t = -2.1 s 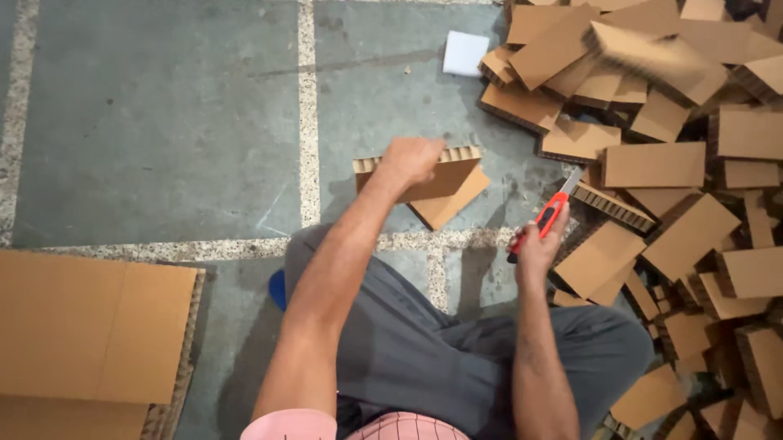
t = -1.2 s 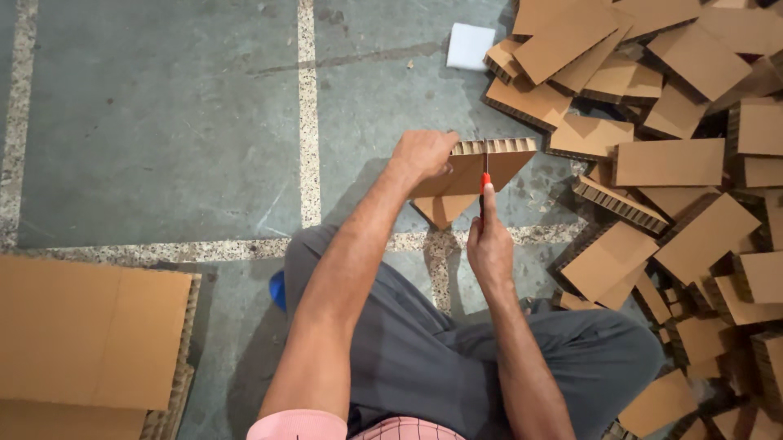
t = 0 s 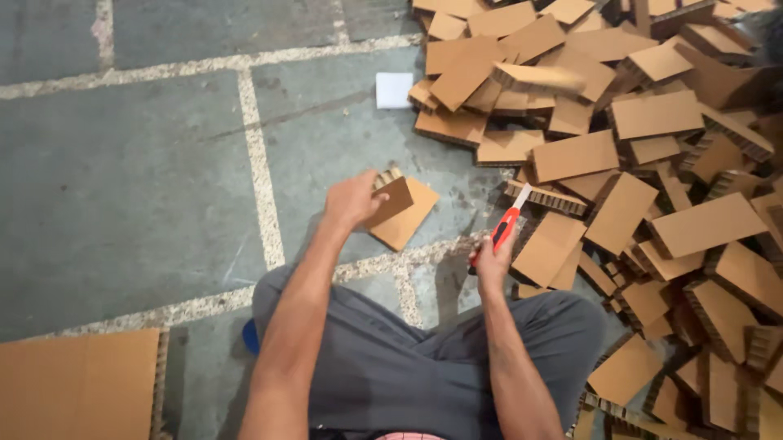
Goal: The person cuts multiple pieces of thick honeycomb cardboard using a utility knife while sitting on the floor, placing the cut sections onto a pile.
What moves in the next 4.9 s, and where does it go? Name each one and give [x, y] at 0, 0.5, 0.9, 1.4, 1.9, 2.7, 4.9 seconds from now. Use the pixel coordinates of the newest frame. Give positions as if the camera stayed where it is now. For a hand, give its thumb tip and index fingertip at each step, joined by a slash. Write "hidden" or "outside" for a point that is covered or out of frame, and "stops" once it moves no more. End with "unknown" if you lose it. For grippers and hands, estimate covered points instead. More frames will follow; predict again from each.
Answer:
red utility knife: [504, 227] [489, 244] [457, 247] [444, 261] [455, 241] [413, 198] hidden
short honeycomb cardboard panel: [387, 198] [441, 246] [409, 269] [396, 275] [398, 205] [395, 200] hidden
long honeycomb cardboard strip: [78, 386] [78, 386] [78, 386] [78, 386] [78, 386] [78, 386] outside
cut honeycomb cardboard block: [538, 79] [552, 52] stops
left hand: [385, 197]/[372, 182] [413, 263]/[406, 251] [402, 262]/[400, 256] [390, 258]/[372, 231] [390, 210]/[383, 192] [387, 196]/[376, 179] [142, 322]/[110, 354]
right hand: [479, 241]/[491, 226] [465, 248]/[463, 241] [436, 263]/[430, 257] [425, 273]/[425, 262] [443, 249]/[459, 224] [409, 228]/[415, 194] [435, 225]/[446, 191]

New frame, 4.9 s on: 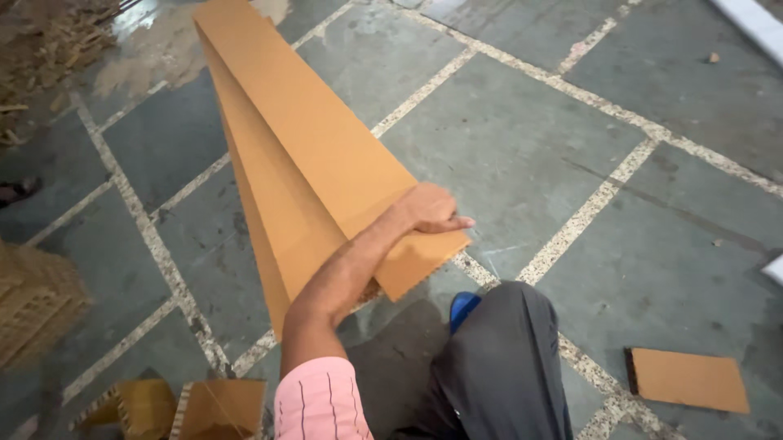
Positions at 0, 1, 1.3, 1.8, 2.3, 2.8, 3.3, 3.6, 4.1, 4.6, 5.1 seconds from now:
red utility knife: hidden outside outside [759, 428] [744, 414] outside [760, 439] [698, 376] outside [738, 376] [740, 371]
flat cardboard rectangle: [689, 380] [689, 380] [689, 380] [689, 380] [689, 380] [689, 380] outside [687, 352] [707, 348] stops
long honeycomb cardboard strip: [321, 141] [539, 201] [534, 219] [556, 218] [571, 221] [549, 213] [530, 213] [498, 212] [538, 204] [533, 209] [537, 213]
left hand: [471, 226]/[435, 223] [663, 330]/[671, 308] [693, 362]/[701, 339] [725, 376]/[730, 352] [728, 370]/[736, 347] [701, 359]/[720, 343] [632, 334]/[640, 313] [616, 319]/[615, 299] [700, 332]/[703, 313] [702, 332]/[710, 314] [706, 331]/[713, 314]
right hand: [705, 415]/[762, 408] outside outside outside/[778, 428] [703, 434]/[754, 419] outside [707, 423]/outside [664, 381]/[720, 378] [735, 437]/outside [705, 390]/[757, 376] [705, 386]/[758, 371]

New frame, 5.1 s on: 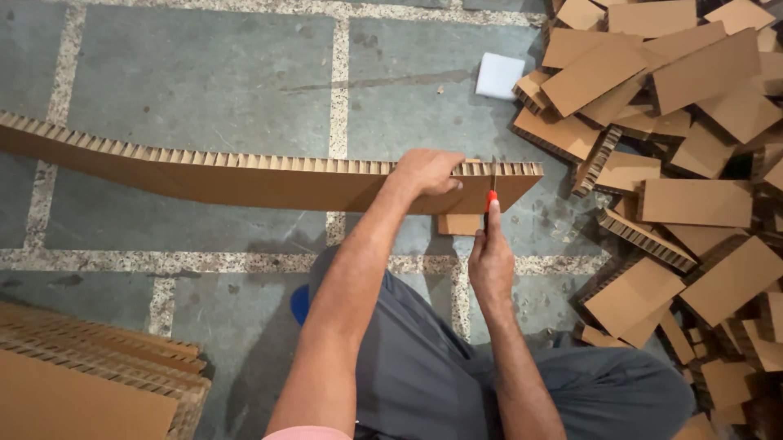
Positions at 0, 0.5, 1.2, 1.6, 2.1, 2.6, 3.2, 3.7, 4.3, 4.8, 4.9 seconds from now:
red utility knife: [491, 205] [478, 197] [617, 245] [490, 208] [486, 200] [468, 231] [497, 212] [489, 197] [470, 248] [515, 222] [494, 213]
long honeycomb cardboard strip: [267, 180] [273, 165] [223, 171] [271, 199] [283, 180] [232, 191] [265, 194] [275, 186] [231, 204] [287, 208] [286, 200]
cut honeycomb cardboard block: hidden [511, 170] [633, 155] [639, 173] stops
cut honeycomb cardboard block: hidden hidden hidden hidden [514, 172] [502, 176] [727, 80] stops
cut honeycomb cardboard block: hidden hidden hidden hidden hidden hidden hidden [515, 181] [494, 180] [542, 170] [542, 170]
left hand: [458, 186]/[455, 166] [457, 179]/[456, 159] [400, 196]/[401, 172] [455, 185]/[448, 165] [460, 179]/[453, 161] [448, 185]/[444, 164] [460, 185]/[449, 167] [458, 182]/[450, 163] [450, 193]/[443, 173] [448, 190]/[439, 167] [454, 184]/[446, 162]
right hand: [480, 232]/[498, 198] [469, 232]/[481, 199] [596, 248]/[643, 234] [482, 233]/[499, 200] [478, 230]/[492, 199] [471, 255]/[472, 223] [486, 238]/[506, 205] [479, 223]/[498, 188] [475, 269]/[475, 233] [502, 249]/[527, 214] [484, 238]/[503, 203]

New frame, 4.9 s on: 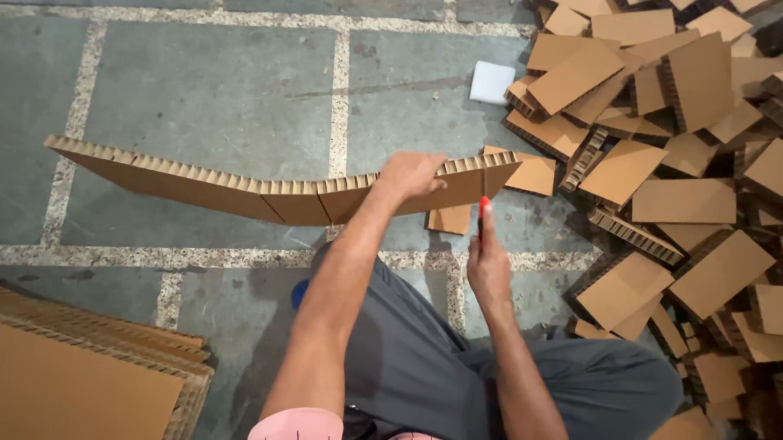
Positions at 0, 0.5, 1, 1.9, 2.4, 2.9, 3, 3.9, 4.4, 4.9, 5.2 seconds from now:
red utility knife: [483, 213] [475, 204] [456, 239] [488, 210] [483, 200] [480, 193] [477, 191] [508, 220] [542, 235] [483, 255] [480, 259]
long honeycomb cardboard strip: [288, 202] [284, 194] [278, 197] [312, 186] [314, 192] [315, 190] [315, 184] [326, 191] [338, 228] [336, 238] [336, 238]
cut honeycomb cardboard block: hidden [501, 178] [489, 187] [533, 111] stops
cut honeycomb cardboard block: hidden hidden hidden hidden hidden [509, 182] [510, 176] [541, 153] stops
left hand: [445, 186]/[439, 166] [442, 187]/[438, 166] [440, 189]/[435, 168] [447, 189]/[441, 167] [445, 187]/[437, 166] [444, 184]/[438, 164] [444, 183]/[438, 163] [432, 194]/[425, 172] [410, 268]/[406, 232] [346, 435]/[336, 435] outside/[328, 411]
right hand: [475, 237]/[491, 203] [468, 229]/[483, 198] [460, 261]/[460, 226] [481, 236]/[497, 202] [479, 230]/[492, 193] [475, 221]/[489, 185] [471, 224]/[485, 190] [496, 245]/[521, 209] [525, 240]/[535, 227] [474, 254]/[489, 239] [484, 261]/[502, 247]

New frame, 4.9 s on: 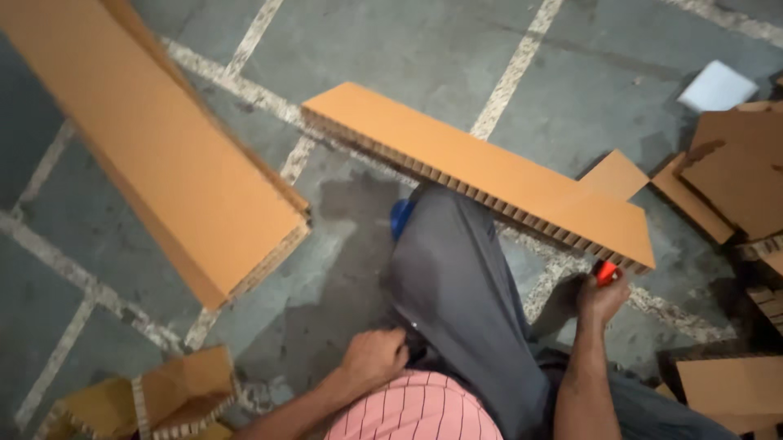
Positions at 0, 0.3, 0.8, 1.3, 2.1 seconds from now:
red utility knife: [606, 273] [602, 274] [601, 286] [608, 292] [601, 281]
left hand: [406, 346]/[397, 342] [409, 352]/[402, 318] [417, 346]/[404, 338] [425, 347]/[410, 312] [392, 384]/[384, 334]
right hand: [596, 267]/[622, 260] [606, 277]/[635, 274] [607, 287]/[635, 285] [610, 289]/[639, 288] [602, 271]/[620, 274]

